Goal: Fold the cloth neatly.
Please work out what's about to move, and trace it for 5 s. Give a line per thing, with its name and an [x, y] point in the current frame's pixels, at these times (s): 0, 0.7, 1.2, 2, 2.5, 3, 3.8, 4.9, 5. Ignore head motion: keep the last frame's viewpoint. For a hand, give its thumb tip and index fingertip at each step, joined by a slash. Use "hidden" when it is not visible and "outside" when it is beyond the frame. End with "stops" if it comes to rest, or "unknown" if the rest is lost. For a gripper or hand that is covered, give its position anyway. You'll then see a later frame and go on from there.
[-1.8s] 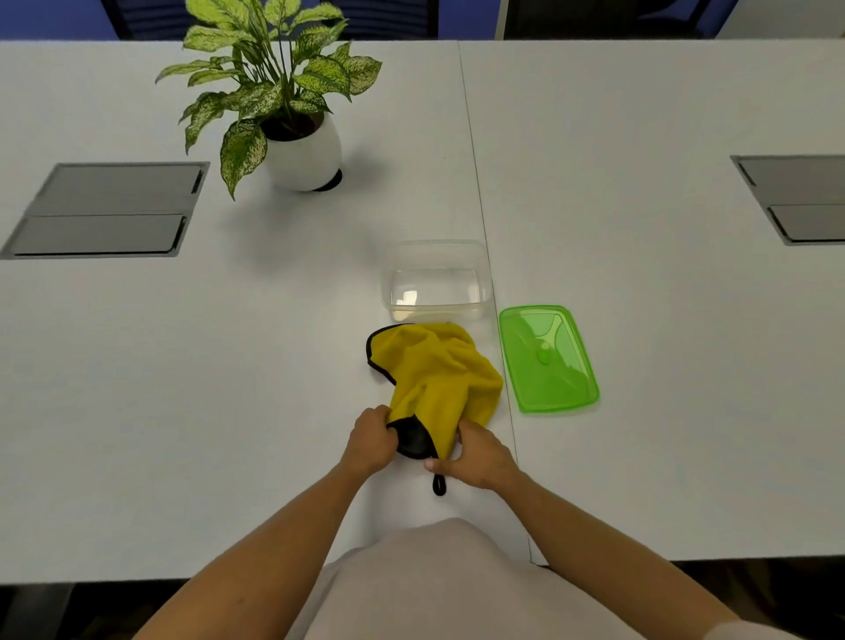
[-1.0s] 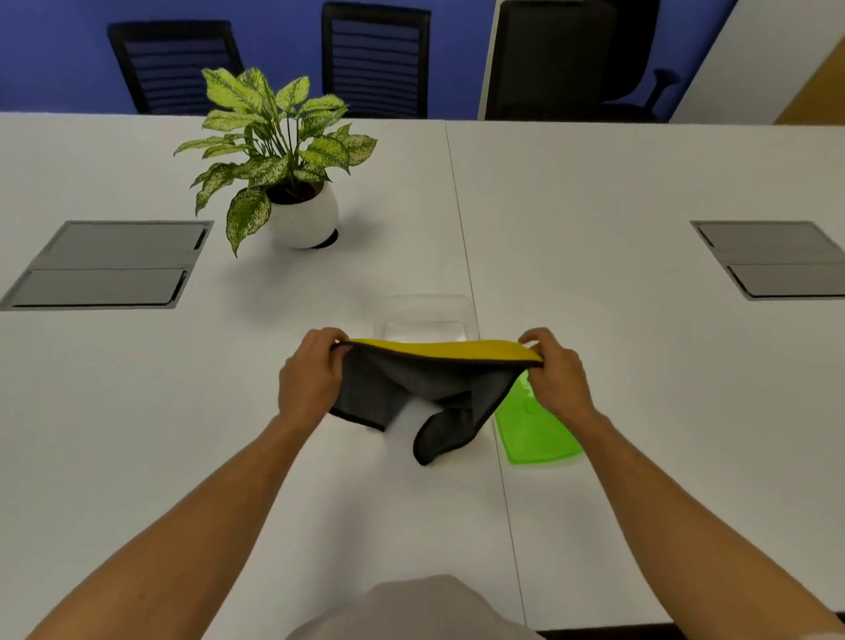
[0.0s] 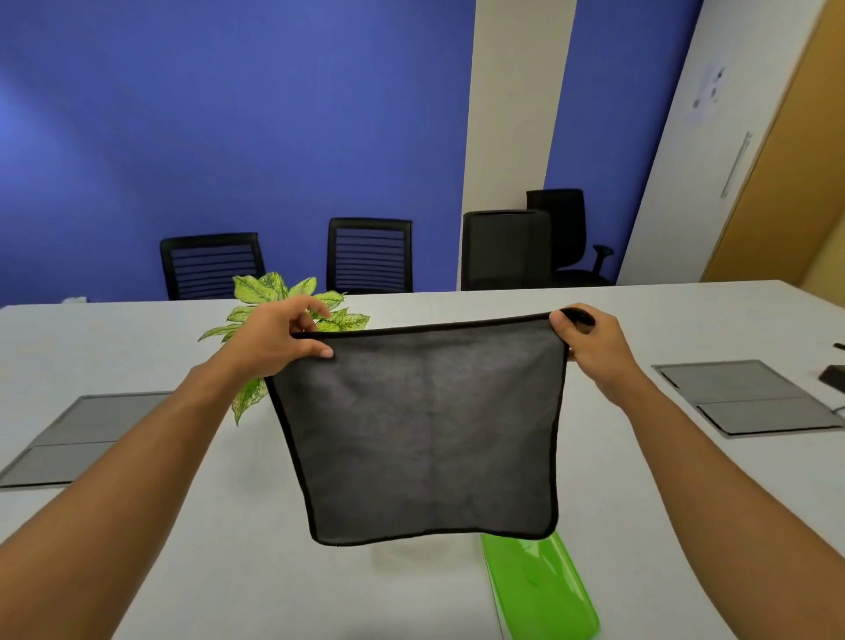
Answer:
yellow and grey cloth with black trim: [425, 430] [438, 376] [424, 449] [423, 437] [443, 448] [437, 408] [400, 452] [441, 387] [437, 396]
left hand: [332, 351]/[329, 320] [298, 310]/[292, 313] [349, 324]/[351, 319] [425, 323]/[426, 316] [429, 353]/[422, 351] [383, 337]/[371, 327] [430, 322]/[415, 304] [296, 348]/[300, 355] [289, 342]/[293, 352]
right hand: [552, 312]/[549, 315] [575, 288]/[567, 288] [498, 312]/[499, 324] [431, 317]/[425, 306] [435, 338]/[434, 329] [499, 322]/[499, 315] [426, 308]/[426, 311] [591, 329]/[575, 336] [589, 329]/[572, 338]

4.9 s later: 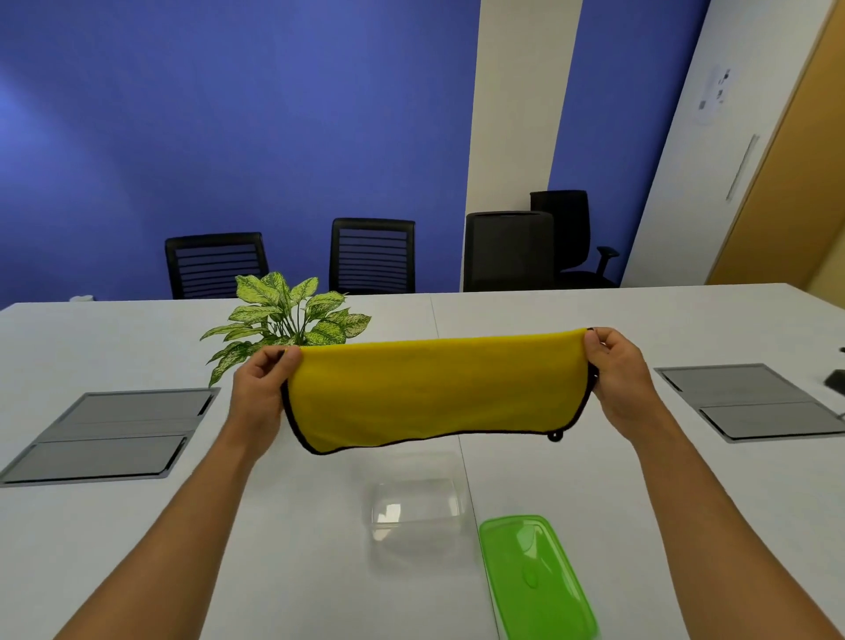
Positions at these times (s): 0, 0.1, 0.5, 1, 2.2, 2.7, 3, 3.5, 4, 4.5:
yellow and grey cloth with black trim: [438, 388] [434, 397] [433, 406] [435, 427] [443, 401] [414, 415] [415, 426] [426, 431] [422, 455] [421, 457]
left hand: [294, 347]/[298, 355] [287, 341]/[291, 351] [353, 337]/[340, 342] [411, 351]/[432, 334] [406, 393]/[393, 384] [371, 347]/[367, 341] [381, 358]/[363, 354] [381, 414]/[381, 388] [359, 440]/[366, 439] [383, 448]/[378, 447]
right hand: [590, 331]/[573, 338] [587, 330]/[570, 340] [509, 331]/[513, 338] [435, 326]/[441, 331] [476, 325]/[476, 320] [470, 380]/[476, 356] [466, 402]/[464, 385] [474, 415]/[472, 393] [492, 446]/[478, 433] [476, 445]/[465, 436]

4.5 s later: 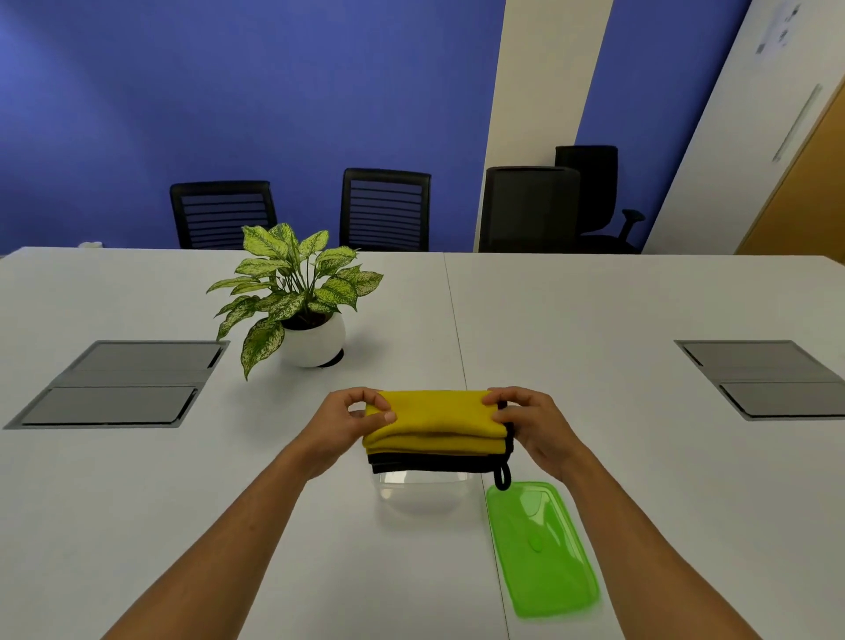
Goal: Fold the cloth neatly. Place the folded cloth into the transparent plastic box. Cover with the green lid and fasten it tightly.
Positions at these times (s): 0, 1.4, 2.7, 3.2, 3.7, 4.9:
yellow and grey cloth with black trim: [437, 429] [422, 437] stops
green plastic lid: [540, 546] [540, 546] [532, 540] [500, 425] [422, 442] [425, 450]
left hand: [396, 415]/[390, 414] [388, 454]/[394, 447] [376, 453]/[368, 444] [372, 456]/[368, 443] [372, 456]/[372, 442] [380, 448]/[376, 452]
right hand: [493, 416]/[483, 406] [464, 464]/[452, 453] [519, 542]/[571, 521] [516, 432]/[519, 430] [419, 474]/[407, 435] [414, 500]/[413, 450]

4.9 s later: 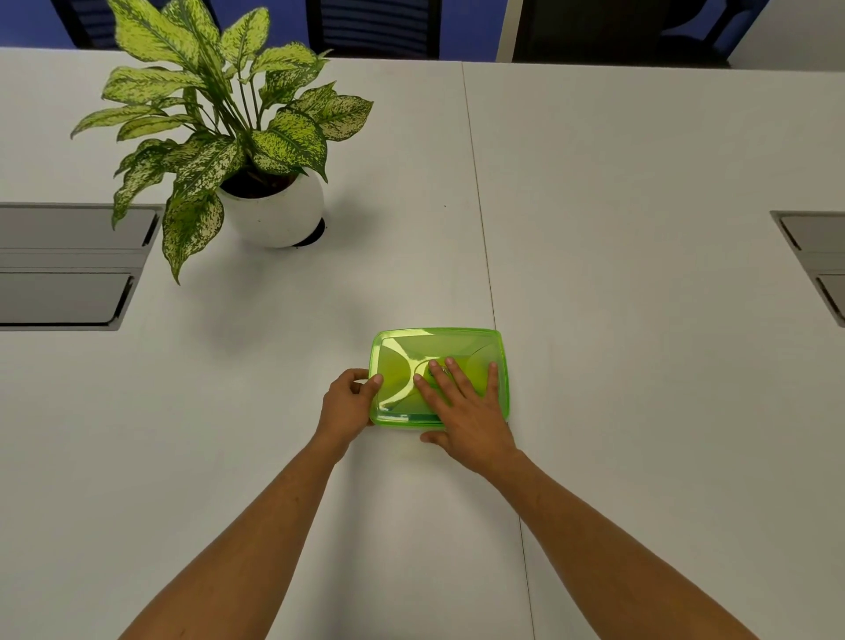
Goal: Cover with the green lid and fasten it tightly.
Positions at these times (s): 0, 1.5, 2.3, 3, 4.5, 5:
left hand: [377, 375]/[373, 375] [390, 361]/[385, 342] [393, 362]/[385, 341] [394, 362]/[387, 341] [387, 330]/[384, 337] [386, 329]/[382, 343]
right hand: [423, 441]/[422, 378] [505, 363]/[504, 361] [510, 370]/[508, 360] [515, 373]/[508, 399] [486, 363]/[499, 333] [485, 364]/[498, 336]

